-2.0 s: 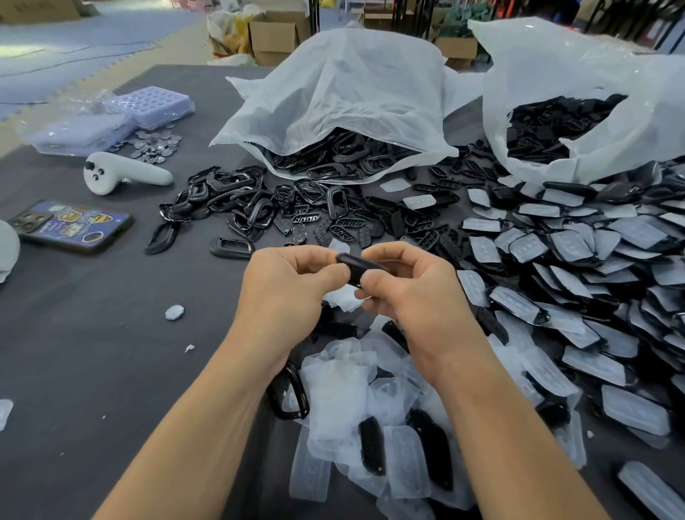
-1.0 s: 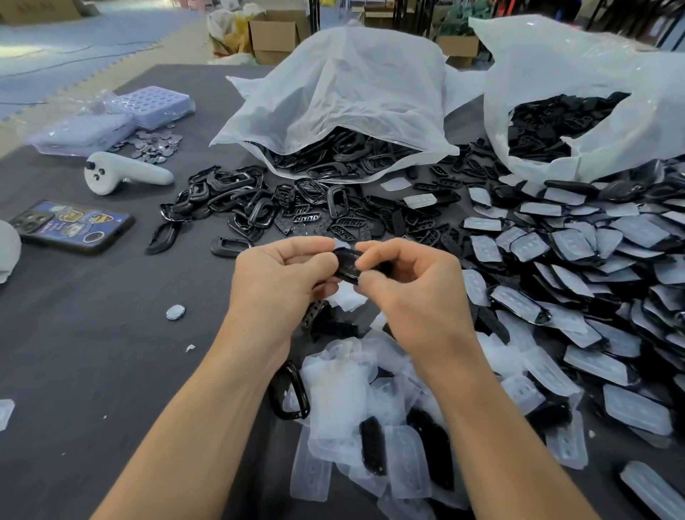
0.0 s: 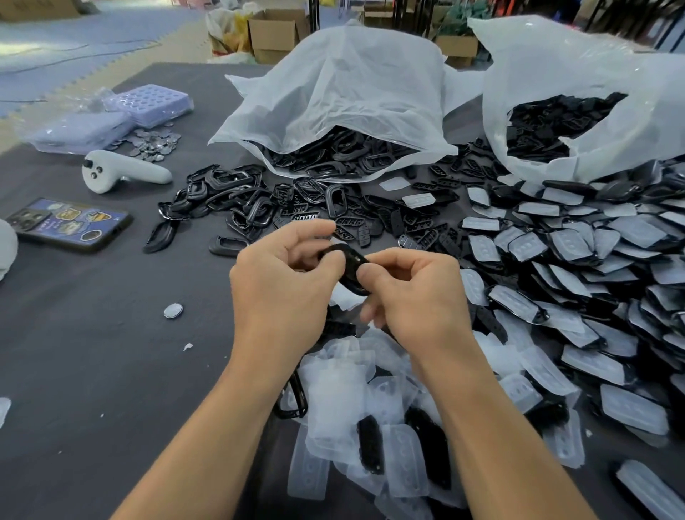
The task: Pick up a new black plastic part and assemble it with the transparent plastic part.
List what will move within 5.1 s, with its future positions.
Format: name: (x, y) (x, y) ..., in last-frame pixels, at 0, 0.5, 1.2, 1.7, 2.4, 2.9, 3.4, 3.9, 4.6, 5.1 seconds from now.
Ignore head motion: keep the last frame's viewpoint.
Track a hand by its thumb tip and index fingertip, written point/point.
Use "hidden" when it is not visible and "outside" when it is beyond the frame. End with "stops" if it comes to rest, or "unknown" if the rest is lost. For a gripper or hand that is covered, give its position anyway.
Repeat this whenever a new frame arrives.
black plastic key fob shell: (347, 266) (288, 244) (324, 290) (315, 277) (317, 269) (340, 291) (336, 285) (362, 315) (361, 288) (363, 283)
transparent plastic cover: hidden hidden (349, 281) (392, 246) (364, 254) (369, 286) (376, 277) (357, 299) (376, 286) (369, 286)
left hand: (337, 252)/(340, 232) (289, 236)/(296, 235) (328, 285)/(349, 276) (315, 270)/(336, 259) (315, 253)/(329, 235) (351, 275)/(368, 265) (339, 275)/(356, 268) (368, 296)/(370, 280) (353, 294)/(365, 258) (352, 286)/(360, 250)
right hand: (360, 270)/(355, 270) (369, 299)/(337, 262) (346, 279)/(350, 282) (401, 244)/(401, 245) (372, 264)/(379, 249) (374, 274)/(366, 259) (383, 259)/(388, 255) (352, 280)/(355, 277) (385, 271)/(386, 267) (374, 260)/(376, 259)

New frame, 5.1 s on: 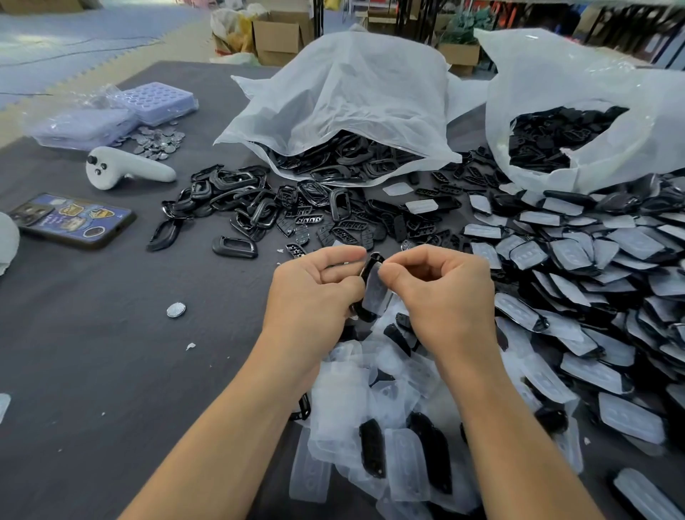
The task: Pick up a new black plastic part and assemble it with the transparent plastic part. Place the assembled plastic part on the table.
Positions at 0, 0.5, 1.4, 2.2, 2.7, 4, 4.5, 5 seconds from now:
black plastic key fob shell: (368, 286) (378, 284) (361, 293) (360, 294) (367, 288) (361, 278) (347, 283) hidden
transparent plastic cover: (376, 289) (379, 285) (361, 298) (360, 299) (367, 286) (360, 275) (348, 282) hidden
left hand: (357, 290)/(367, 253) (368, 282)/(375, 251) (363, 268)/(358, 261) (357, 274)/(357, 266) (360, 289)/(376, 268) (371, 303)/(378, 290) (343, 263)/(348, 248) (298, 248)/(308, 237)
right hand: (381, 264)/(383, 263) (383, 252)/(389, 264) (364, 269)/(365, 273) (367, 272)/(363, 277) (375, 265)/(372, 271) (369, 280)/(363, 280) (352, 289)/(358, 290) (431, 232)/(431, 239)

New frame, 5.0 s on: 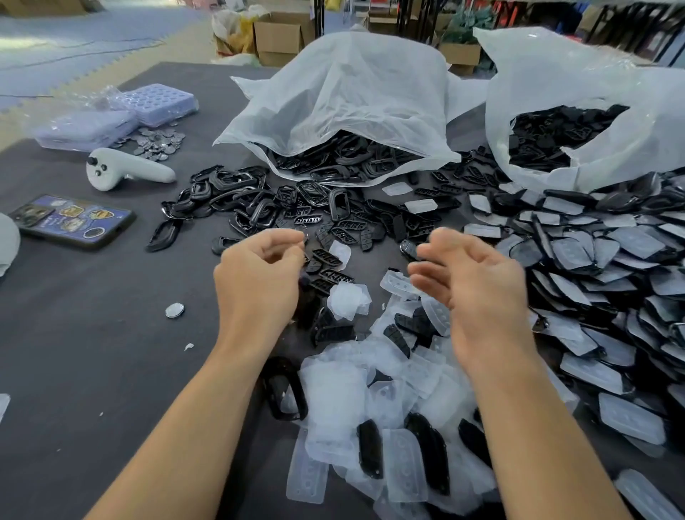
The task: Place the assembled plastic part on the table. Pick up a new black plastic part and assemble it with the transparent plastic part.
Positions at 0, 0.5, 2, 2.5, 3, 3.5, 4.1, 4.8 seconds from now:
black plastic key fob frame: hidden hidden hidden (301, 263) (337, 284) (343, 269) (338, 249) (350, 251)
black plastic button insert: hidden hidden hidden hidden (350, 266) (358, 265) (370, 250) (376, 252)
left hand: (295, 248)/(306, 237) (270, 228)/(263, 206) (315, 255)/(320, 267) (314, 250)/(322, 257) (338, 262)/(349, 258) (330, 271)/(347, 253) (319, 249)/(331, 250) (322, 265)/(326, 247)
right hand: (429, 232)/(429, 239) (362, 259)/(341, 247) (377, 268)/(352, 254) (371, 257)/(365, 262) (363, 281)/(363, 249) (371, 271)/(369, 254) (376, 263)/(378, 254) (391, 254)/(386, 248)

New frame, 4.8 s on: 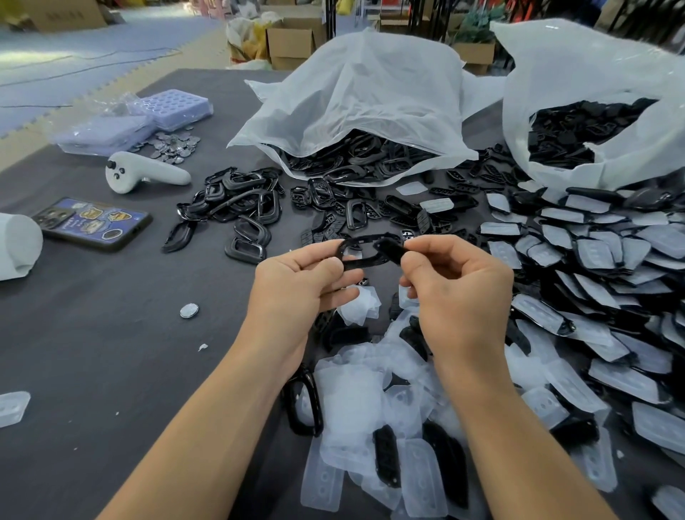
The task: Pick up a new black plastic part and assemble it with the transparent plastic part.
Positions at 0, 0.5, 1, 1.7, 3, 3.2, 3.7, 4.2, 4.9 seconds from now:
black plastic key fob frame: (364, 251) (371, 271) (374, 272) (323, 257) (346, 326) (335, 326) (347, 319) (329, 316) (345, 313)
black plastic button insert: (392, 251) (376, 271) (374, 272) (323, 257) (346, 323) (335, 324) (347, 317) (329, 313) (346, 311)
transparent plastic cover: hidden hidden hidden hidden (368, 315) (369, 312) (370, 305) (396, 272) (374, 323)
left hand: (336, 265)/(340, 247) (349, 278)/(372, 259) (351, 272)/(361, 257) (314, 256)/(324, 245) (338, 322)/(361, 311) (328, 322)/(351, 315) (344, 310)/(366, 284) (322, 308)/(327, 258) (350, 299)/(345, 271)
right hand: (407, 253)/(402, 247) (393, 263)/(389, 264) (380, 263)/(387, 251) (364, 331)/(369, 330) (367, 292)/(372, 315) (404, 269)/(408, 287) (375, 300)/(383, 325) (429, 246)/(410, 270) (386, 298)/(368, 298)

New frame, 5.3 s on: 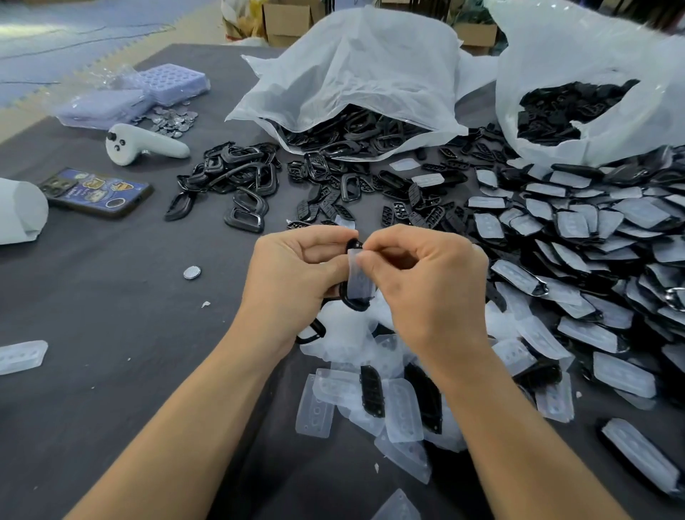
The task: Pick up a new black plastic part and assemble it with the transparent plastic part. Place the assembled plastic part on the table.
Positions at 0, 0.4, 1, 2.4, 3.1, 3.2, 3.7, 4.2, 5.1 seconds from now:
black plastic key fob frame: (355, 277) (366, 270) (357, 259) (362, 264) (361, 263) (364, 255) (357, 269) (381, 259) hidden
transparent plastic cover: (361, 274) (366, 265) (357, 256) (362, 263) (361, 263) (364, 255) (357, 269) (378, 258) hidden
left hand: (361, 256)/(355, 235) (359, 256)/(366, 232) (352, 249)/(349, 226) (344, 256)/(349, 250) (334, 258)/(349, 249) (339, 254)/(349, 245) (355, 263)/(370, 252) (359, 244)/(374, 248) (501, 224)/(534, 194)
right hand: (355, 253)/(361, 254) (368, 238)/(382, 250) (363, 252)/(368, 261) (360, 265)/(358, 258) (367, 262)/(349, 244) (376, 257)/(358, 234) (368, 262)/(363, 255) (371, 279)/(371, 247) (645, 242)/(624, 213)

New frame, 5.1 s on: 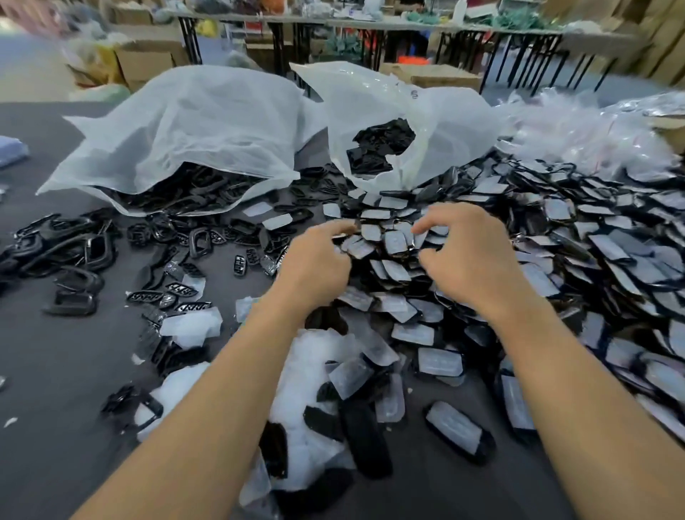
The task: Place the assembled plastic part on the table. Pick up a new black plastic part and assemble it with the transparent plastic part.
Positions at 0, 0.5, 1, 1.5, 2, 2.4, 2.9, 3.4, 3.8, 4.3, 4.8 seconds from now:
black plastic key fob frame: hidden hidden hidden (196, 264) (123, 291) (125, 293) (175, 316) (190, 310) (185, 309) (186, 302) (185, 300)
black plastic button insert: hidden hidden hidden hidden hidden hidden (181, 308) (195, 290) (196, 280) (193, 290) (208, 290)
left hand: (335, 255)/(356, 225) (147, 279)/(158, 263) (115, 267)/(110, 263) (164, 271)/(175, 260) (124, 305)/(121, 280) (127, 310)/(129, 279) (169, 314)/(180, 289) (184, 301)/(197, 284) (172, 299)/(178, 289) (170, 300)/(173, 284) (165, 298)/(163, 282)
right hand: (430, 252)/(412, 233) (215, 274)/(199, 269) (203, 248)/(190, 239) (229, 252)/(205, 249) (215, 265)/(194, 263) (206, 264)/(190, 259) (179, 287)/(165, 290) (194, 296)/(190, 292) (195, 295)/(199, 287) (202, 285)/(189, 276) (220, 283)/(205, 280)

